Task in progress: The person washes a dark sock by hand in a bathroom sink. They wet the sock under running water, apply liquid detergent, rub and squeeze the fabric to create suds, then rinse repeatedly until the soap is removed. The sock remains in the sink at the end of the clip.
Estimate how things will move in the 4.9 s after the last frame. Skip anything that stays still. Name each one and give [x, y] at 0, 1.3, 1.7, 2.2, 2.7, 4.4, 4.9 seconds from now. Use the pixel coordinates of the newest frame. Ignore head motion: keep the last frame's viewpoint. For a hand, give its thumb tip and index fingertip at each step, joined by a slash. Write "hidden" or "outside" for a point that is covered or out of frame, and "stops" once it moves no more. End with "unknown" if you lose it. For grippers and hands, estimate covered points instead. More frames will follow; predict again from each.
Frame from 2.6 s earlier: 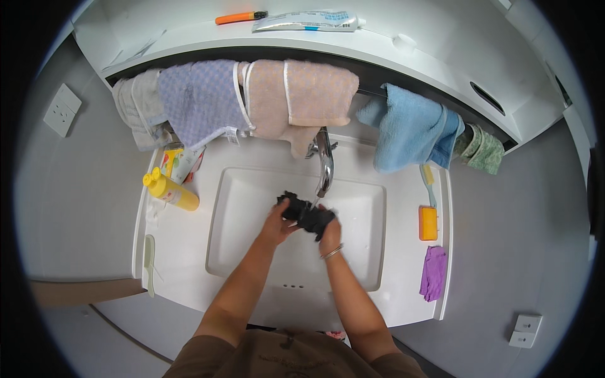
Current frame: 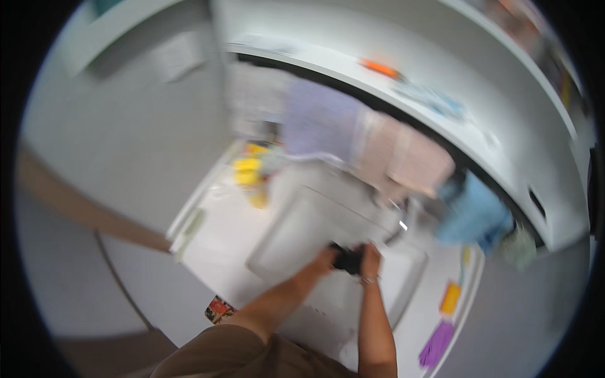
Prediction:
dark sock: [348, 259] [353, 263] [351, 260] [347, 258] [343, 259] [362, 263] [359, 261]
left hand: [339, 269]/[341, 256] [353, 238]/[358, 242] [358, 240]/[360, 248] [349, 244]/[352, 243] [344, 240]/[351, 246] [360, 247]/[365, 254] [365, 239]/[376, 246]
right hand: [360, 248]/[359, 250] [370, 258]/[362, 255] [363, 252]/[359, 254] [368, 252]/[366, 250] [353, 245]/[351, 250] [376, 251]/[381, 248] [384, 255]/[368, 249]

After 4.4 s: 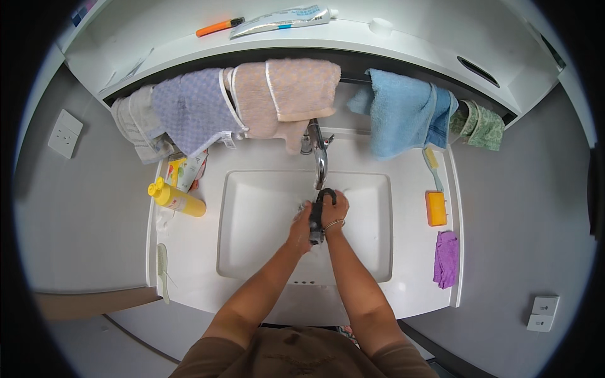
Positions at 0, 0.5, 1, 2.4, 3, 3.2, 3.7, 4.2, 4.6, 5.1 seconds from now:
dark sock: [317, 216] [310, 217] [297, 215] [307, 220] [299, 220] [301, 223] [311, 216] [298, 208] [299, 225] [307, 236]
left hand: [305, 203]/[316, 206] [300, 194]/[315, 194] [292, 205]/[300, 206] [293, 204]/[304, 207] [292, 210]/[288, 197] [297, 207]/[302, 206] [302, 196]/[310, 199] [270, 205]/[270, 199] [266, 204]/[270, 197] [285, 241]/[288, 224]
right hand: [324, 198]/[329, 192] [334, 198]/[317, 199] [287, 228]/[289, 224] [306, 204]/[313, 205] [313, 207]/[308, 205] [305, 207]/[307, 215] [326, 185]/[325, 193] [326, 214]/[333, 213] [335, 210]/[340, 204] [330, 241]/[333, 219]

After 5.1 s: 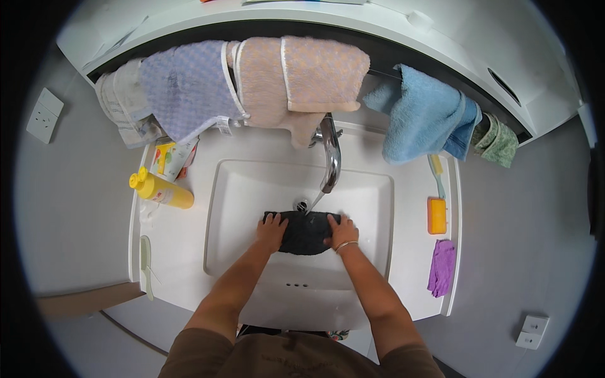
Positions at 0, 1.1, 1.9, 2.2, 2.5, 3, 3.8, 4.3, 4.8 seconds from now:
dark sock: [304, 232] [298, 230] [293, 219] [309, 212] [300, 213] [300, 214] [314, 214] [298, 207] [309, 212]
left hand: [281, 236]/[285, 219] [297, 209]/[304, 218] [281, 212]/[282, 205] [295, 206]/[299, 204] [295, 195]/[298, 204] [294, 198]/[295, 201] [292, 221]/[300, 215] [272, 194]/[274, 185] [290, 195]/[306, 197]
right hand: [328, 240]/[333, 217] [307, 214]/[311, 218] [307, 234]/[310, 226] [318, 213]/[325, 202] [295, 217]/[300, 220] [298, 213]/[299, 216] [356, 185]/[332, 182] [343, 193]/[334, 190] [335, 199]/[324, 199]

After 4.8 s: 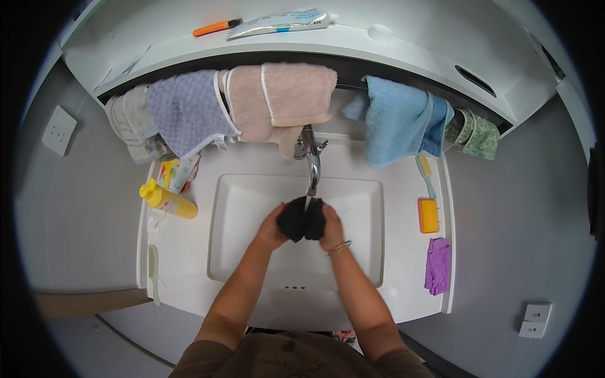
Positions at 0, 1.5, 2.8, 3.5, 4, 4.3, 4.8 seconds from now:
left hand: [283, 204]/[298, 205] [265, 202]/[267, 202] [267, 217]/[278, 215] [291, 206]/[297, 210] [286, 202]/[304, 207] [268, 212]/[276, 215] [277, 227]/[279, 223]
right hand: [325, 206]/[315, 206] [328, 223]/[330, 219] [328, 212]/[323, 205] [302, 206]/[304, 214] [316, 211]/[297, 214] [329, 207]/[326, 205] [327, 217]/[331, 211]

